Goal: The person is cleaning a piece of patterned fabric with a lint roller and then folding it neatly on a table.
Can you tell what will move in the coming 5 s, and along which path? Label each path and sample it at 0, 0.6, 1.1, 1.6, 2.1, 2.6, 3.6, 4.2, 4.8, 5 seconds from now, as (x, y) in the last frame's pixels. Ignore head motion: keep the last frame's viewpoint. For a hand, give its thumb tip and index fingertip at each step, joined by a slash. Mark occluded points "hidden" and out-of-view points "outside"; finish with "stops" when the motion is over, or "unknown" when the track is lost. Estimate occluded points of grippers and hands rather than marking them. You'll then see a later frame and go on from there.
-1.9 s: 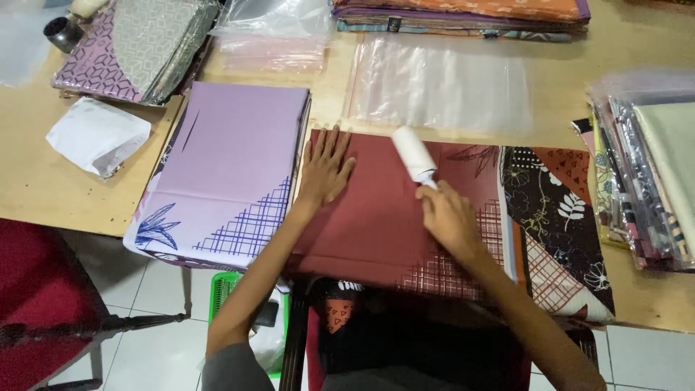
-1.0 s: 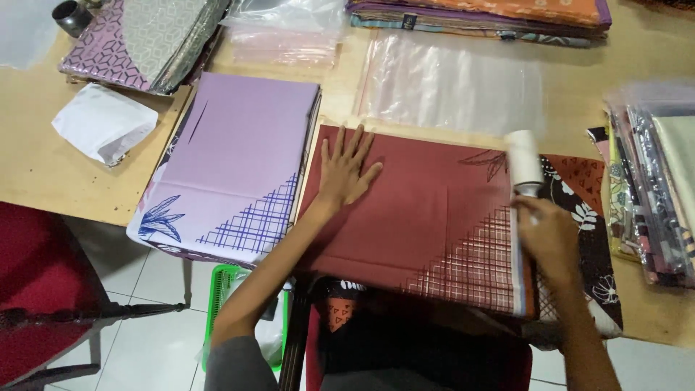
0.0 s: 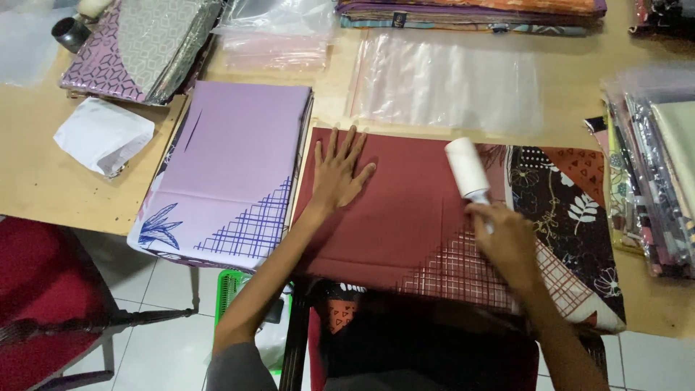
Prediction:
white lint roller: (470, 177) (634, 163) (400, 176) (479, 162) (579, 164) (497, 228) (590, 258) (379, 198) (334, 279) (373, 218)
left hand: (376, 164)/(366, 134) (373, 165)/(362, 132) (369, 161)/(365, 135) (368, 161)/(366, 135) (365, 161)/(362, 132) (384, 215)/(373, 168) (376, 240)/(367, 199) (347, 141)/(355, 140) (343, 138)/(355, 139) (351, 147)/(353, 137)
right hand: (476, 220)/(468, 217) (614, 207)/(607, 195) (405, 218)/(396, 216) (476, 203)/(468, 204) (568, 200)/(566, 193) (490, 287)/(479, 278) (578, 307)/(578, 294) (410, 224)/(406, 208) (372, 285)/(366, 270) (409, 255)/(406, 237)

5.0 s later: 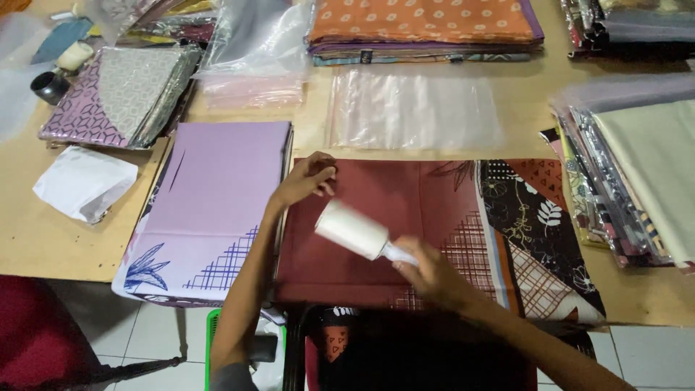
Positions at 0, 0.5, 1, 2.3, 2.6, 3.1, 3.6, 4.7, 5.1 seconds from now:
white lint roller: (362, 236) (427, 174) (563, 154) (501, 175) (570, 159) (500, 135) (509, 128) (409, 194) (402, 249)
left hand: (334, 171)/(335, 161) (360, 173)/(356, 149) (361, 172)/(355, 148) (363, 173)/(356, 148) (362, 174)/(356, 150) (330, 169)/(330, 163) (319, 169)/(319, 160) (369, 176)/(374, 170) (374, 176)/(380, 163)
right hand: (399, 267)/(394, 250) (441, 215)/(428, 215) (547, 190)/(540, 188) (504, 218)/(493, 210) (561, 200)/(555, 195) (515, 161)/(523, 158) (511, 157)/(526, 160) (442, 211)/(441, 202) (437, 254)/(434, 248)

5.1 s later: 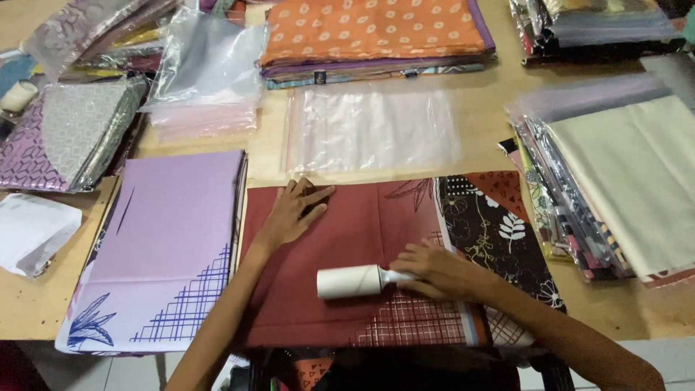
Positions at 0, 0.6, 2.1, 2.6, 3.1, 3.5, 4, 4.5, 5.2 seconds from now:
white lint roller: (359, 281) (391, 290) (498, 197) (434, 192) (326, 279) (318, 307) (343, 260) (484, 218) (475, 198)
left hand: (326, 206)/(333, 191) (332, 286)/(320, 247) (350, 224)/(343, 191) (333, 210)/(330, 184) (310, 204)/(321, 191) (303, 194)/(308, 183) (303, 245)/(292, 216) (300, 244)/(291, 216) (337, 218)/(328, 188)
right hand: (395, 285)/(395, 277) (413, 351)/(403, 356) (497, 241)/(490, 236) (455, 236)/(464, 213) (369, 288)/(355, 275) (365, 327)/(356, 307) (363, 308)/(354, 304) (485, 266)/(477, 260) (476, 242)/(466, 237)

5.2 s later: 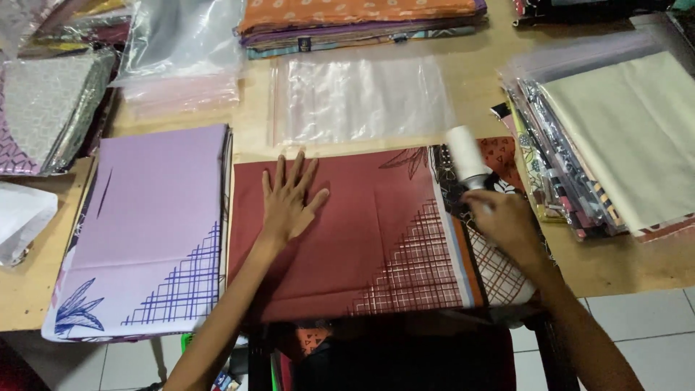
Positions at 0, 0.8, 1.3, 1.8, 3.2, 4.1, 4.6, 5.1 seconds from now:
white lint roller: (469, 163) (449, 186) (533, 166) (496, 189) (412, 272) (429, 269) (580, 261) (512, 244)
left hand: (330, 190)/(318, 160) (325, 193)/(313, 160) (327, 193)/(314, 159) (328, 192)/(317, 161) (341, 282)/(328, 235) (345, 285)/(329, 237) (345, 285)/(329, 234) (330, 276)/(318, 231)
right hand: (471, 208)/(461, 204) (460, 233)/(451, 223) (522, 226)/(518, 211) (499, 236)/(491, 229) (422, 326)/(414, 320) (438, 319)/(430, 310) (568, 324)/(554, 312) (513, 302)/(516, 278)

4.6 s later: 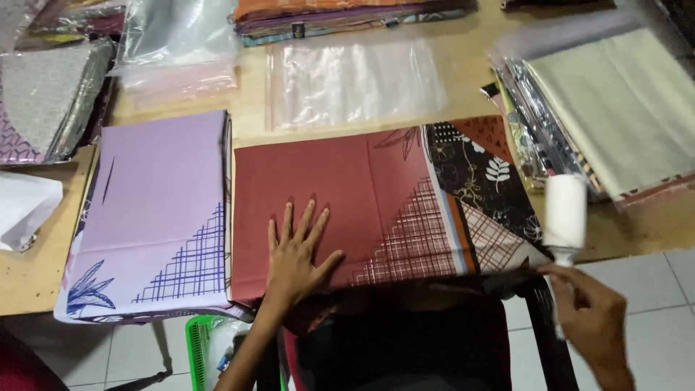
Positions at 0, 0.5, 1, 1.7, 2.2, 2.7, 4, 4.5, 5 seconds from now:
white lint roller: (565, 223) (502, 212) (282, 189) (287, 257) (361, 228) (492, 216) (458, 84) (475, 57) (456, 13)
maroon patterned fabric: (384, 206) (384, 206) (384, 206) (384, 206) (384, 206) (384, 206) (380, 213) (386, 209) (378, 181)
left hand: (345, 254)/(328, 207) (330, 246)/(318, 204) (271, 162)/(268, 146) (261, 164)/(251, 134) (294, 230)/(287, 199) (308, 238)/(286, 196) (280, 154)/(270, 149) (264, 132)/(258, 143) (261, 59)/(251, 64)
right hand: (554, 281)/(541, 272) (503, 266)/(506, 243) (319, 195)/(309, 181) (329, 293)/(320, 280) (364, 278)/(355, 279) (482, 275)/(464, 273) (466, 126)/(454, 118) (481, 106)/(478, 117) (452, 28)/(450, 34)

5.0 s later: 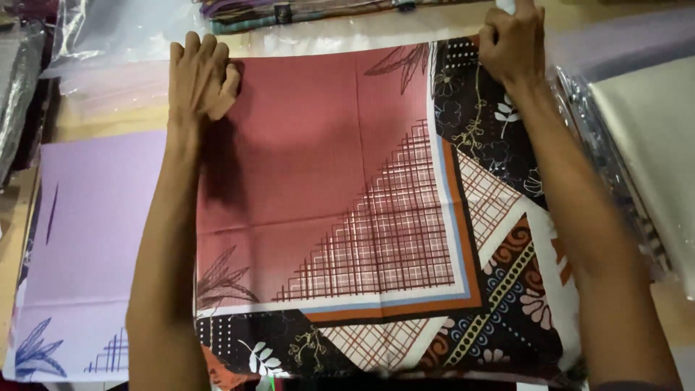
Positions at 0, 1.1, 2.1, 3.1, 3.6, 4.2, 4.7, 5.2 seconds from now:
white lint roller: (504, 5) (588, 177) (496, 85) (434, 2) (470, 116) (423, 363) (521, 320) (490, 318)
maroon patterned fabric: (380, 212) (374, 206) (374, 206) (381, 208) (362, 236) (362, 236) (362, 236) (359, 246)
left hand: (232, 66)/(220, 71) (275, 344)/(264, 270) (261, 183)/(241, 138) (255, 61)/(245, 56) (329, 203)/(317, 163) outside/(371, 325) outside/(314, 365) outside/(232, 371)
right hand: (495, 27)/(490, 36) (552, 228)/(542, 231) (484, 117)/(495, 103) (474, 24)/(463, 1) (461, 155)/(484, 130) outside outside/(508, 375) (514, 379)/(504, 365)

